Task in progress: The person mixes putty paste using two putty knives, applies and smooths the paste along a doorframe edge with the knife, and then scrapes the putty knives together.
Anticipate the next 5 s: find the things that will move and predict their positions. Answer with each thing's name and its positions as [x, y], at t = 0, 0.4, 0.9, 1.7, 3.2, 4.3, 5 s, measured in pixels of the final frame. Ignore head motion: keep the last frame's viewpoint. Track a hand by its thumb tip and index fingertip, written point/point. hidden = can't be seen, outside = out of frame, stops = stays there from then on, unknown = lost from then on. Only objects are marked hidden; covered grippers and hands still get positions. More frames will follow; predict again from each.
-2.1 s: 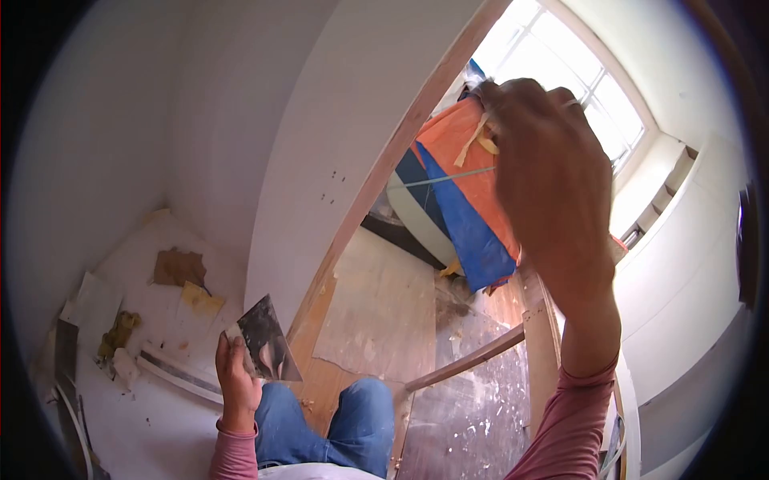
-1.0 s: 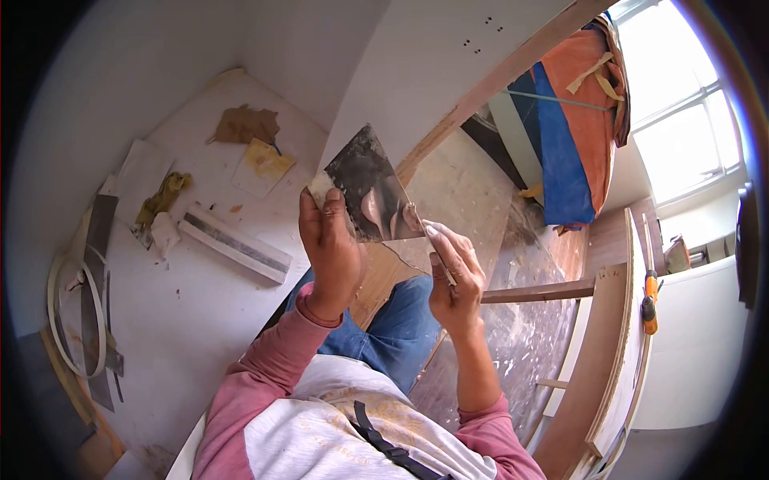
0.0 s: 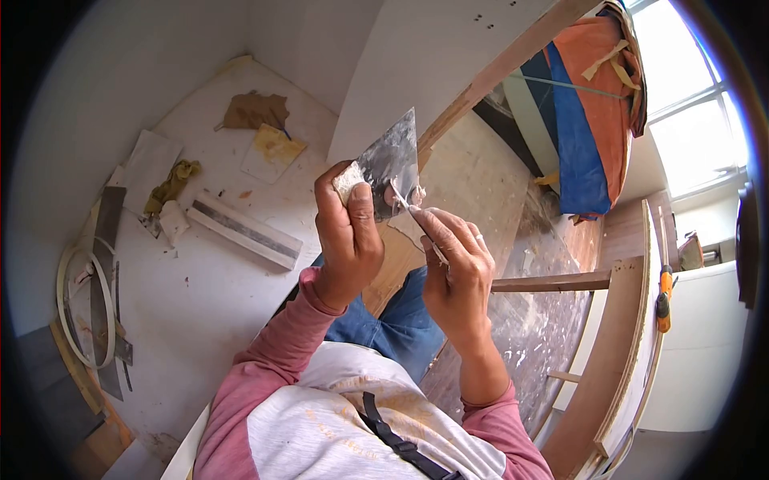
wide metal putty knife: [384, 168] [382, 171] [357, 168] [355, 175] [356, 176] [361, 174] [386, 160]
wide metal putty knife: [417, 218] [407, 231] [480, 218] hidden hidden hidden [494, 137]
left hand: [361, 189]/[354, 161] [360, 184]/[354, 159] [329, 195]/[323, 171] [327, 189]/[299, 170] [327, 184]/[313, 167] [326, 182]/[325, 172] [343, 161]/[350, 141]
right hand: [433, 249]/[421, 210] [428, 256]/[411, 223] [490, 232]/[484, 208] unknown

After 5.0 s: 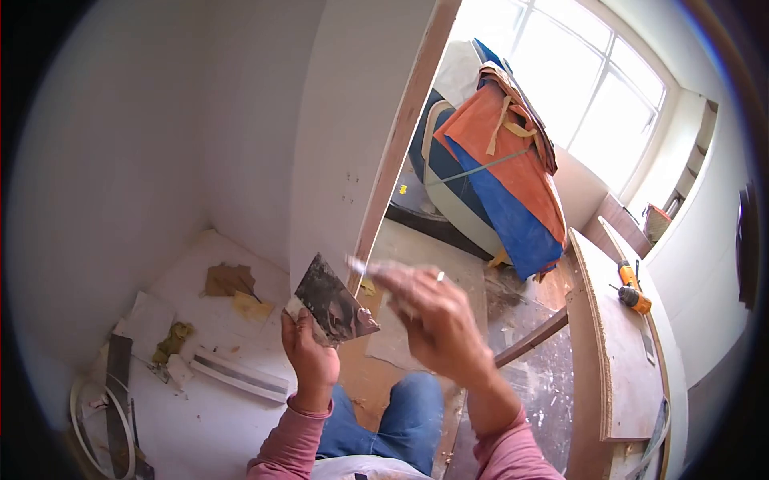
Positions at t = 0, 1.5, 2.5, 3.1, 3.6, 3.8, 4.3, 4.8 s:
wide metal putty knife: [329, 301] [372, 304] [422, 356] [407, 322] [415, 345] [393, 353] [432, 382] [401, 341]
wide metal putty knife: [368, 271] [423, 342] [457, 313] [447, 350] [506, 286] [490, 349] [460, 365] [425, 369]
left hand: [302, 308]/[304, 295] [357, 317]/[352, 310] [410, 339]/[423, 332] [392, 317]/[395, 312] [399, 341]/[400, 335] [376, 348]/[380, 343] [420, 365]/[427, 365] [394, 338]/[388, 332]
right hand: [405, 307]/[378, 269] [433, 368]/[429, 344] [475, 299]/[454, 300] [450, 366]/[452, 355] [504, 303]/[508, 290] [491, 351]/[493, 348] [471, 352]/[457, 353] [437, 356]/[435, 359]

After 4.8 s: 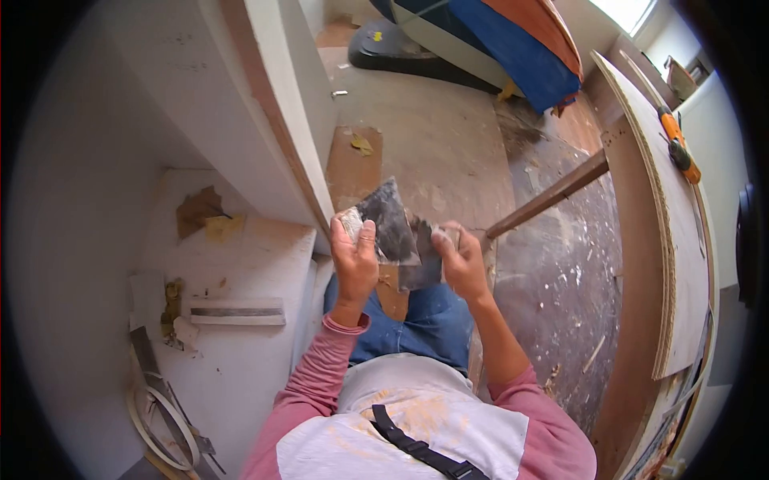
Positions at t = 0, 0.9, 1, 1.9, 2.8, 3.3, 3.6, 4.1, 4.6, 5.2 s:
wide metal putty knife: [382, 224] [268, 249] [270, 249] [269, 249] [277, 250] [271, 252] stops
wide metal putty knife: [424, 254] [199, 80] [185, 71] hidden outside [209, 53] [174, 33] [248, 7] hidden hidden
left hand: [371, 223]/[363, 215] [252, 259]/[244, 245] [252, 261]/[245, 246] [255, 262]/[245, 242] [261, 262]/[255, 247] [255, 263]/[251, 250] stops
right hand: [437, 235]/[436, 237] [247, 35]/[223, 42] [235, 23]/[213, 34] unknown

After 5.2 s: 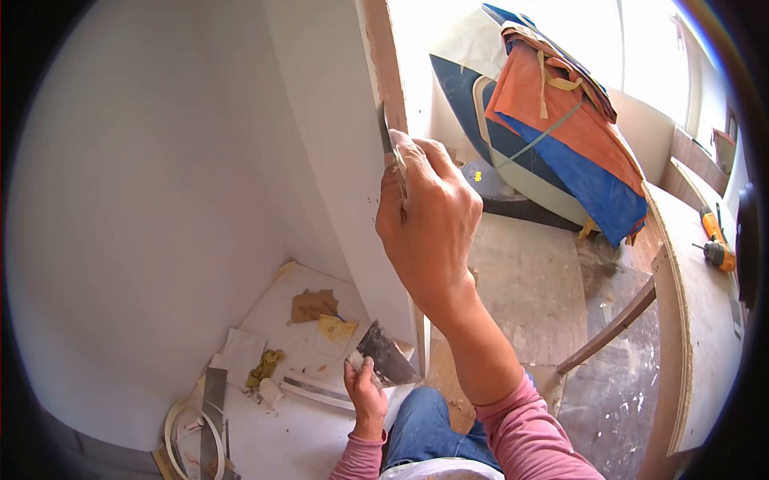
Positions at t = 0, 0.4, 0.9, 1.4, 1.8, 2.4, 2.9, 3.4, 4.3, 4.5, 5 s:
wide metal putty knife: [382, 354] [381, 355] [382, 355] [378, 355] [376, 354] [375, 355] [376, 356] [376, 356] [384, 351] [390, 351] [421, 339]
wide metal putty knife: [392, 146] [388, 130] [383, 102] [383, 66] [380, 68] [386, 45] [392, 123] [448, 130] [445, 185] [433, 169] [449, 307]
left hand: [368, 361]/[364, 347] [368, 361]/[362, 346] [367, 360]/[361, 344] [364, 361]/[358, 346] [362, 360]/[356, 347] [361, 361]/[356, 348] [361, 360]/[356, 347] [362, 360]/[358, 349] [368, 353]/[367, 342] [371, 353]/[372, 341] [397, 339]/[399, 320]
right hand: [399, 164]/[399, 136] [395, 160]/[398, 125] [396, 124]/[395, 103] [397, 85]/[396, 61] [391, 91]/[392, 64] [402, 59]/[402, 47] [408, 140]/[407, 110] [462, 138]/[465, 111] [459, 184]/[464, 173] [440, 151]/[448, 145] [448, 275]/[441, 269]

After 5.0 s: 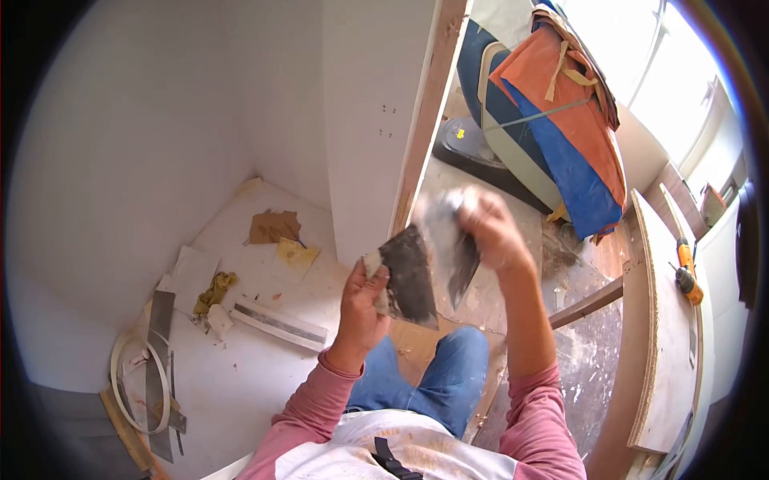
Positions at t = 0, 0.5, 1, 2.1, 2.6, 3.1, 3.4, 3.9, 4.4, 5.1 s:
wide metal putty knife: [405, 276] [381, 287] [373, 290] [448, 286] [488, 235] [565, 190] [594, 141] hidden hidden hidden
wide metal putty knife: [451, 244] [534, 52] [515, 69] [508, 267] [575, 167] [594, 221] [667, 177] hidden hidden hidden
left hand: [380, 271]/[383, 251] [367, 279]/[372, 251] [355, 281]/[361, 259] [429, 276]/[438, 260] [479, 214]/[495, 216] [562, 188]/[579, 193] [580, 107]/[579, 121] unknown
right hand: [458, 208]/[447, 201] [552, 22]/[545, 20] [514, 38]/[521, 20] [532, 252]/[528, 246] [603, 148]/[589, 142] [603, 196]/[595, 209] [669, 175]/[670, 179] unknown

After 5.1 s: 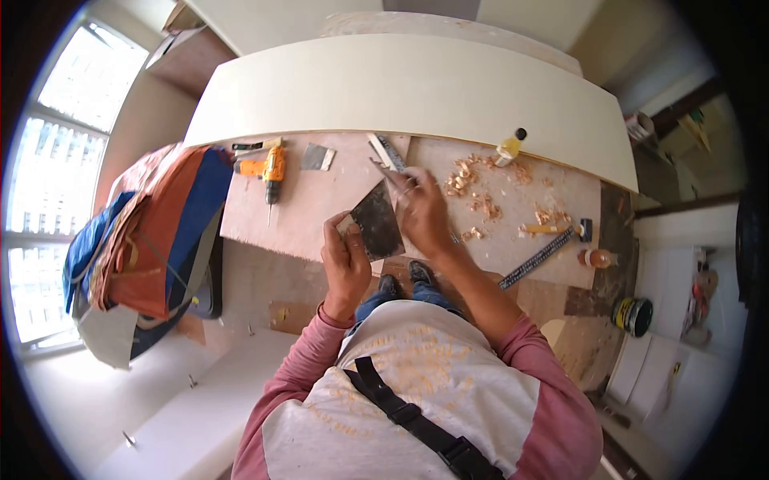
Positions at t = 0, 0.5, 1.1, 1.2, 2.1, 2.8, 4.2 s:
wide metal putty knife: [374, 223] [439, 277] [530, 265] [554, 279] [643, 289] [645, 284] [560, 235]
wide metal putty knife: [392, 176] [482, 246] [554, 277] [586, 288] [640, 344] [667, 287] [649, 225]
left hand: [352, 228]/[352, 217] [433, 254]/[446, 256] [518, 253]/[520, 250] [548, 270]/[544, 260] [644, 281]/[638, 267] [647, 270]/[647, 269] [552, 231]/[547, 224]
right hand: [400, 198]/[392, 171] [510, 219]/[479, 228] [574, 286]/[564, 275] [607, 300]/[599, 286] [634, 351]/[641, 343] [677, 288]/[671, 281] [660, 217]/[652, 214]

